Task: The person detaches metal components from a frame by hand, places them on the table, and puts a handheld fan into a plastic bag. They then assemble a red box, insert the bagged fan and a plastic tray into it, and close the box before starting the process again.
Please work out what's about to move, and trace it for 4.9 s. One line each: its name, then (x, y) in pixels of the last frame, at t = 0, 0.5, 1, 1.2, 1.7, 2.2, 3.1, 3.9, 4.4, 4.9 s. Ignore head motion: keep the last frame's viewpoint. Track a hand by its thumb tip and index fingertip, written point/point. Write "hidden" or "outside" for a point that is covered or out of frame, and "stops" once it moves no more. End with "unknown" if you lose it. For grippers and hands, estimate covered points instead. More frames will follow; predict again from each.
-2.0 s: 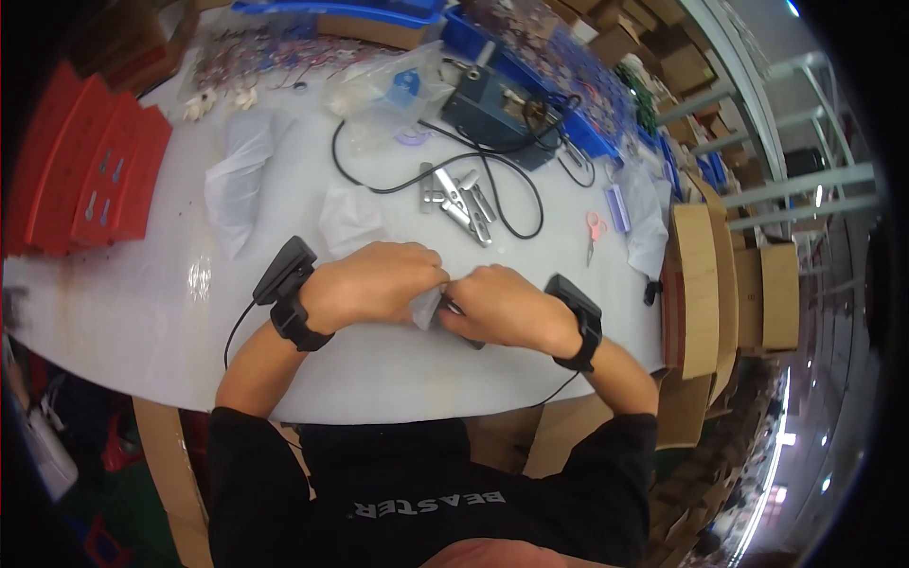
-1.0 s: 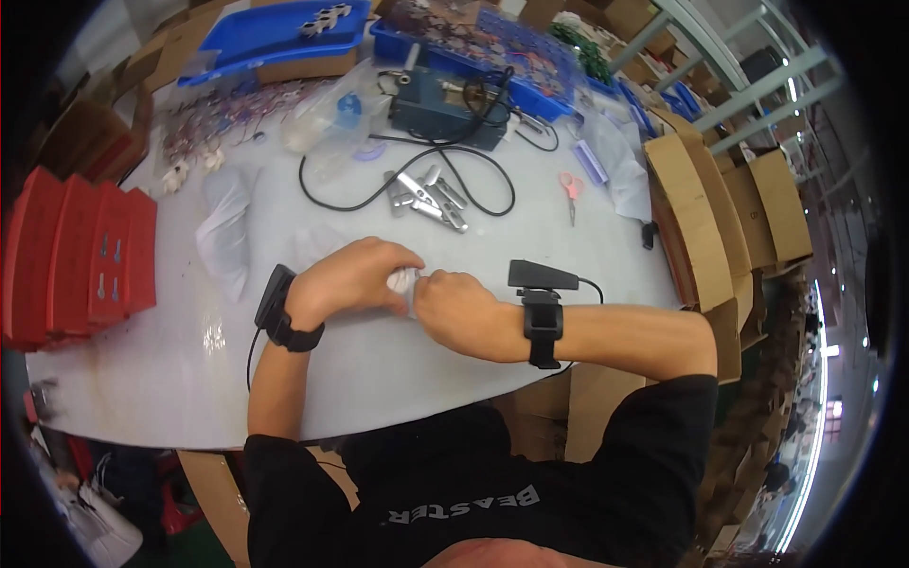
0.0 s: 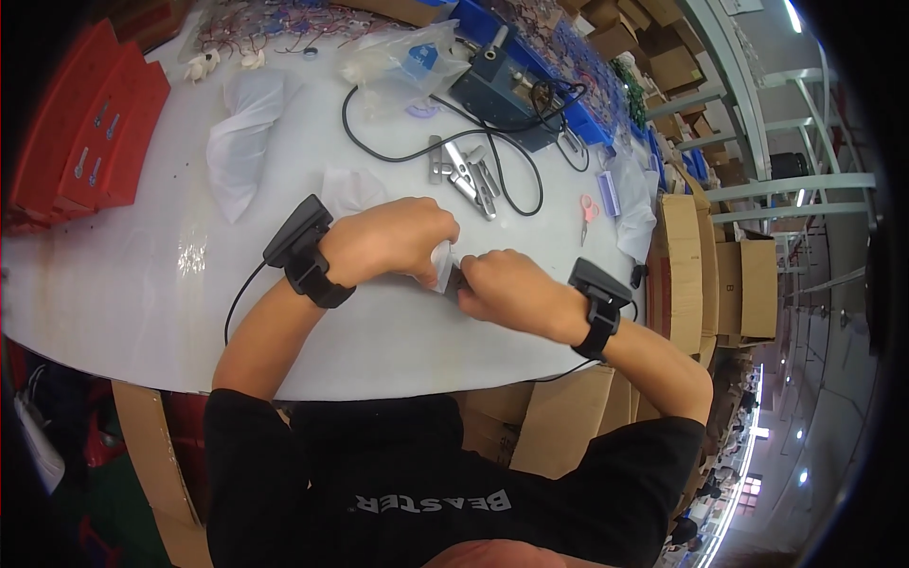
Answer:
gray handheld fan: (454, 280) (454, 280) (449, 280) (446, 275) (448, 274) (458, 288) (442, 282) (480, 291) (480, 291) (457, 295)
silver metal cover plate: hidden hidden hidden hidden (450, 277) (467, 290) (560, 230) (506, 229) (488, 277) (458, 289)
left hand: (426, 283)/(443, 244) (429, 280)/(445, 243) (426, 280)/(442, 243) (425, 280)/(442, 241) (422, 276)/(439, 237) (418, 277)/(443, 245) (395, 278)/(433, 226) (489, 249)/(497, 209) (461, 271)/(502, 230) (407, 269)/(445, 235)
right hand: (468, 299)/(479, 285) (469, 304)/(478, 291) (479, 310)/(480, 297) (481, 310)/(481, 297) (471, 310)/(470, 287) (470, 317)/(480, 290) (555, 224)/(557, 209) (505, 233)/(515, 201) (491, 279)/(487, 275) (465, 293)/(463, 289)

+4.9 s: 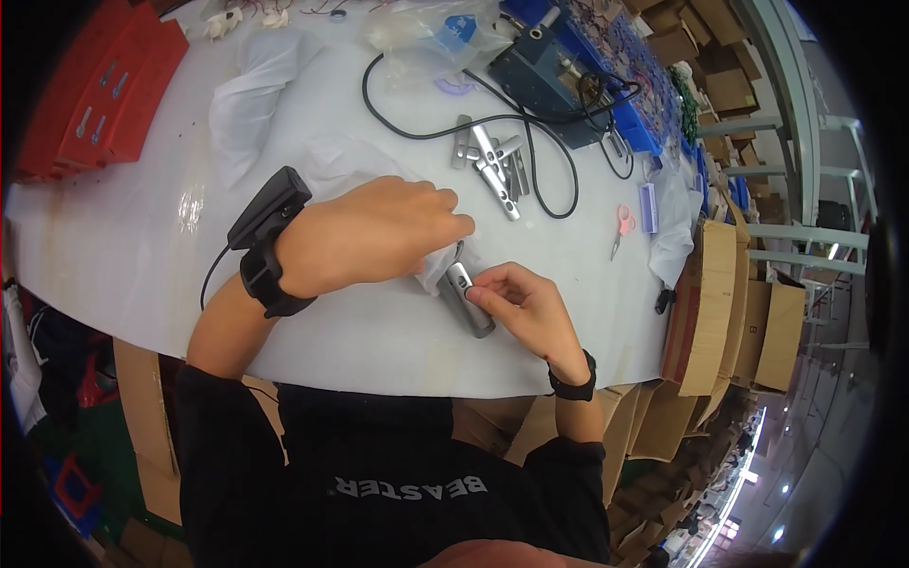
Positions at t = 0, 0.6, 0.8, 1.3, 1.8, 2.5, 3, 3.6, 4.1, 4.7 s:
gray handheld fan: (460, 298) (459, 304) (461, 305) (462, 307) (460, 306) (457, 309) (460, 310) (445, 296) (442, 288) (442, 285)
translucent white plastic bag: (358, 168) (358, 168) (364, 173) (362, 185) (359, 185) (361, 185) (359, 187) (368, 173) stops
silver metal cover plate: (466, 288) (467, 287) (467, 284) (464, 294) (461, 303) (460, 307) (462, 307) (447, 300) (442, 294) (441, 287)
left hand: (410, 260)/(458, 228) (423, 267)/(457, 232) (438, 276)/(452, 242) (444, 276)/(443, 259) (448, 275)/(442, 264) (448, 275)/(445, 261) (448, 274)/(445, 259) (452, 264)/(468, 235) (443, 262)/(460, 224) (449, 262)/(459, 231)
right hand: (472, 294)/(472, 289) (472, 292)/(479, 289) (471, 292)/(476, 286) (462, 291)/(452, 279) (457, 294)/(449, 281) (472, 310)/(456, 293) (477, 320)/(459, 294) (451, 341)/(456, 304) (442, 331)/(453, 302) (437, 293)/(455, 283)

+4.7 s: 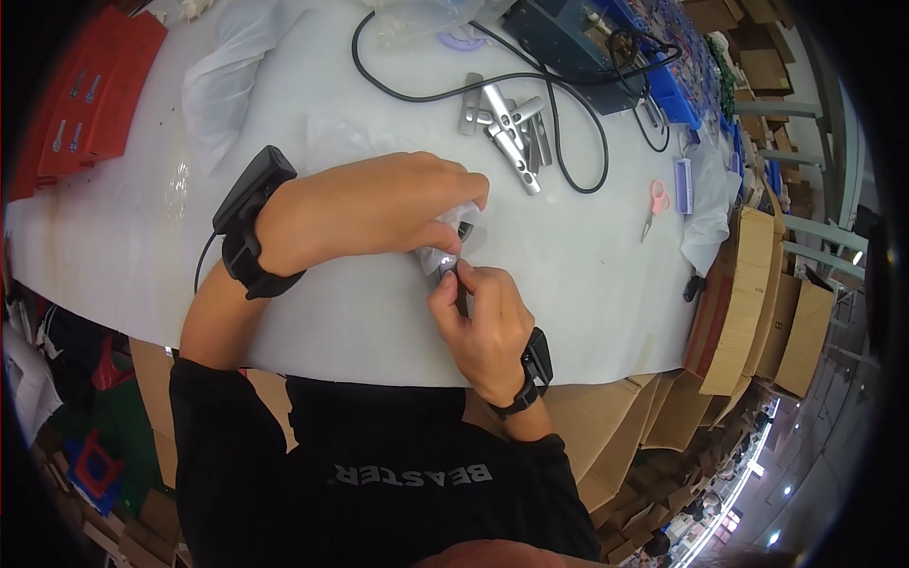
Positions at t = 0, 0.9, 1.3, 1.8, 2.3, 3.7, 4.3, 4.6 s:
gray handheld fan: (449, 270) (449, 273) (453, 291) (525, 199) hidden hidden hidden hidden
translucent white plastic bag: (358, 139) (358, 136) (357, 124) (494, 214) (455, 209) (147, 118) stops
silver metal cover plate: (449, 270) (450, 277) (456, 294) hidden hidden hidden hidden hidden
translucent white plastic bag: (223, 82) (223, 82) (223, 82) (223, 82) (223, 82) (223, 82) (351, 68) (330, 104)
gray handheld fan: hidden hidden hidden hidden hidden hidden (373, 102) (384, 150)
left hand: (456, 246)/(469, 208) (440, 247)/(469, 201) (432, 241)/(487, 203) (502, 238)/(557, 197) (537, 180)/(542, 77) (227, 39)/outside outside outside/(264, 35)
right hand: (445, 276)/(465, 266) (441, 308)/(461, 264) (448, 339)/(474, 292) (530, 246)/(584, 170) (387, 247)/(384, 163) (414, 230)/(410, 197) (380, 198)/(397, 85) (360, 213)/(378, 115)

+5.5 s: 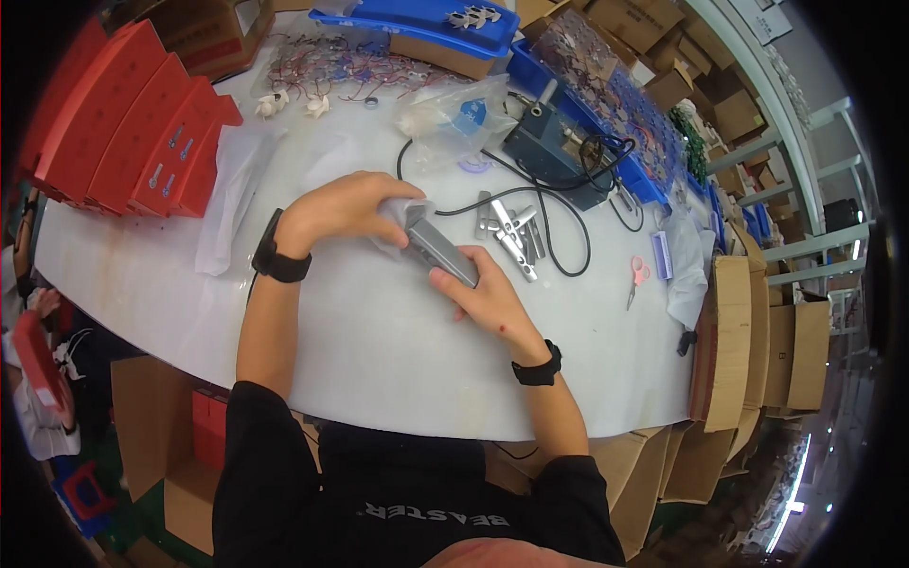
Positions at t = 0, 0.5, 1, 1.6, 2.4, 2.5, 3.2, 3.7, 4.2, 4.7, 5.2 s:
translucent white plastic bag: (362, 185) (435, 260) (445, 253) (446, 252) (454, 252) (452, 253) (452, 251) (455, 250) (467, 251) stops
gray handheld fan: (438, 248) (506, 354) (515, 354) (514, 357) (514, 362) (513, 361) (513, 352) (514, 353) stops
left hand: (401, 220)/(409, 180) (473, 359)/(505, 313) (483, 349)/(493, 320) (487, 355)/(495, 326) (488, 350)/(496, 325) (488, 350)/(496, 325) (491, 346)/(493, 322) (492, 347)/(495, 327) (500, 354)/(484, 338) stops
right hand: (443, 271)/(454, 258) (517, 371)/(526, 353) (509, 355)/(519, 343) (508, 361)/(522, 352) (514, 358)/(525, 346) (514, 359)/(525, 346) (516, 364)/(523, 341) (523, 369)/(530, 354) (533, 374)/(534, 359) stops

